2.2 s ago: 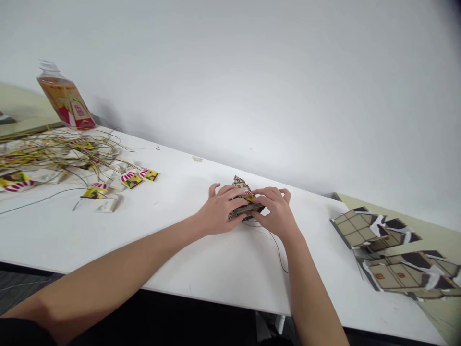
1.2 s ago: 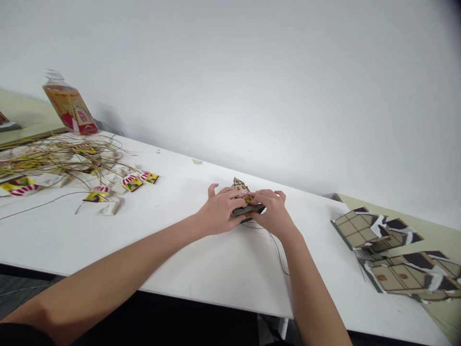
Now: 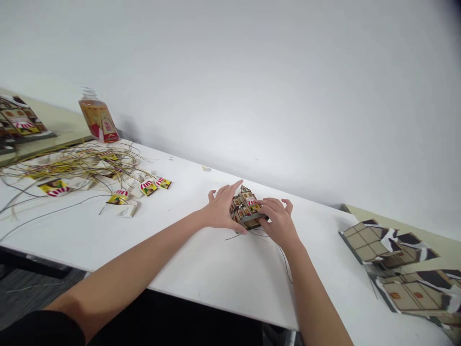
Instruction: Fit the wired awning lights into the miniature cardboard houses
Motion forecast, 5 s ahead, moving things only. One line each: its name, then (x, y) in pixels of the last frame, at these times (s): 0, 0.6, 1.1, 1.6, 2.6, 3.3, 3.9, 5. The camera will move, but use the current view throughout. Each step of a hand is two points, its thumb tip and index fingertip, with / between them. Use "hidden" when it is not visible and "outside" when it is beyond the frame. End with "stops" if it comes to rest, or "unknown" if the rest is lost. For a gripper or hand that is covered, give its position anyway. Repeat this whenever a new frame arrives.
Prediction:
miniature cardboard house with snowy roof: (246, 208) (240, 213) (224, 214) hidden hidden hidden hidden hidden
wired striped awning light: (128, 209) (128, 209) (128, 209) (128, 209) (128, 209) (128, 209) (128, 209) (125, 140)
left hand: (246, 233)/(243, 181) (238, 242)/(240, 181) (229, 239)/(229, 186) outside unknown
right hand: (265, 215)/(259, 216) (262, 214)/(256, 217) (259, 216)/(258, 215) (251, 215)/(257, 213) (254, 210)/(258, 208) (266, 205)/(267, 206) (277, 203)/(276, 202) (280, 203)/(276, 203)

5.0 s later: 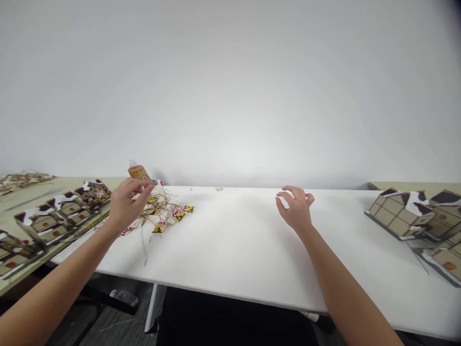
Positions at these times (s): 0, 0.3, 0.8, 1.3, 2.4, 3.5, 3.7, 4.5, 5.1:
miniature cardboard house with snowy roof: (400, 213) (400, 213) (400, 213) (397, 204) (303, 192) (264, 199) (259, 202) (245, 209) (242, 206)
wired striped awning light: (158, 184) (199, 170) (247, 214) (250, 221) (250, 221) (247, 218) (248, 218) (244, 217) (249, 224)
left hand: (154, 187)/(154, 186) (190, 171)/(193, 165) (237, 211)/(242, 210) (242, 216)/(247, 217) (242, 217)/(247, 218) (239, 215)/(245, 214) (240, 215)/(246, 214) (238, 211)/(243, 212) (241, 219)/(247, 220)
right hand: (281, 197)/(279, 198) (284, 196)/(282, 196) (310, 188)/(310, 184) (379, 197)/(440, 201) (300, 191)/(311, 185) (270, 208)/(272, 195) (271, 211)/(265, 196) (248, 220)/(248, 209) (259, 208)/(257, 200)

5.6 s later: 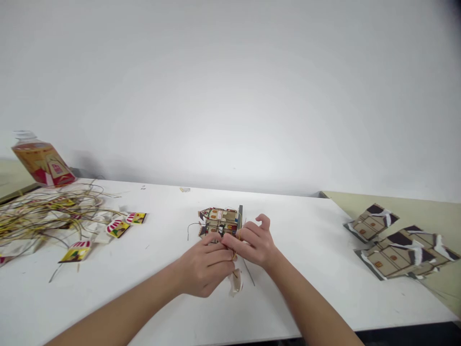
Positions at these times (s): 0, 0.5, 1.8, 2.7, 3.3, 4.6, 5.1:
wired striped awning light: (236, 281) (234, 282) (218, 256) (207, 256) stops
left hand: (225, 267)/(234, 272) (224, 269)/(233, 274) (213, 242)/(219, 241) (212, 228)/(221, 224) (211, 225)/(222, 224) (211, 224)/(222, 225) (215, 227)/(221, 228)
right hand: (232, 234)/(226, 236) (252, 215)/(251, 215) (236, 226)/(231, 225) (239, 226)/(237, 211) (239, 227)/(233, 225) (229, 231)/(221, 230) (239, 226)/(237, 229)

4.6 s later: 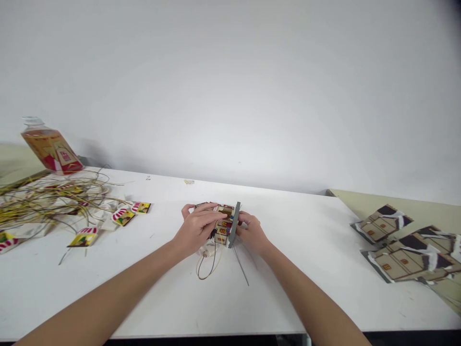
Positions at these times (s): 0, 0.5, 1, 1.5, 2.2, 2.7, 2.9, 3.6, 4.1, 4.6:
wired striped awning light: (208, 248) (210, 248) (210, 248) (213, 245) (217, 235) (218, 231) (219, 228) (219, 224) (227, 212) (228, 210)
left hand: (214, 217)/(226, 218) (218, 220)/(224, 221) (218, 221)/(224, 222) (217, 220)/(223, 223) (217, 224)/(224, 227) (214, 224)/(221, 224) (210, 223)/(217, 223) (211, 222)/(217, 225) (218, 222)/(220, 208) (219, 223)/(223, 209)
right hand: (232, 225)/(224, 223) (242, 220)/(240, 223) (254, 214)/(252, 218) (264, 212)/(262, 217) (279, 210)/(275, 214) (283, 213)/(279, 215) (279, 208)/(275, 211) (222, 233)/(223, 234) (235, 218)/(232, 222) (237, 215)/(234, 219)

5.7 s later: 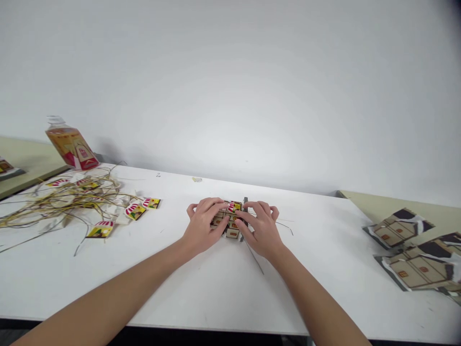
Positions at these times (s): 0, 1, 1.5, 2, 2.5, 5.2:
miniature cardboard house with snowy roof: (230, 220) (230, 219) (231, 218) (230, 218) (230, 218) (105, 236)
wired striped awning light: (234, 207) (234, 207) (234, 207) (234, 206) (234, 207) (146, 222)
left hand: (225, 215)/(229, 208) (226, 217)/(229, 212) (228, 219)/(229, 213) (230, 221)/(230, 213) (233, 224)/(230, 214) (162, 251)/(157, 217)
right hand: (239, 219)/(236, 215) (231, 230)/(233, 213) (231, 230)/(232, 214) (231, 230)/(233, 216) (230, 231)/(233, 215) (238, 242)/(243, 229)

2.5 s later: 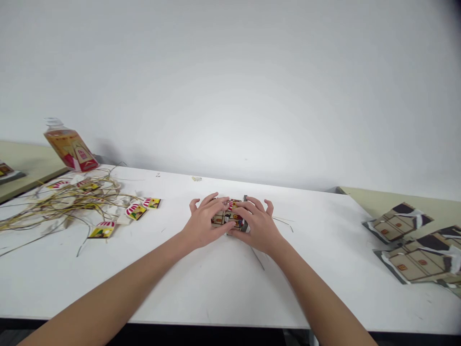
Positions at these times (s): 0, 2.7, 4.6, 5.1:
miniature cardboard house with snowy roof: (230, 216) (105, 236) hidden hidden
wired striped awning light: (233, 206) (145, 222) hidden hidden
left hand: (233, 222)/(230, 213) (162, 249)/(157, 217) unknown
right hand: (230, 229)/(232, 213) (237, 240)/(243, 227) (236, 243)/(243, 219) (236, 237)/(242, 216)

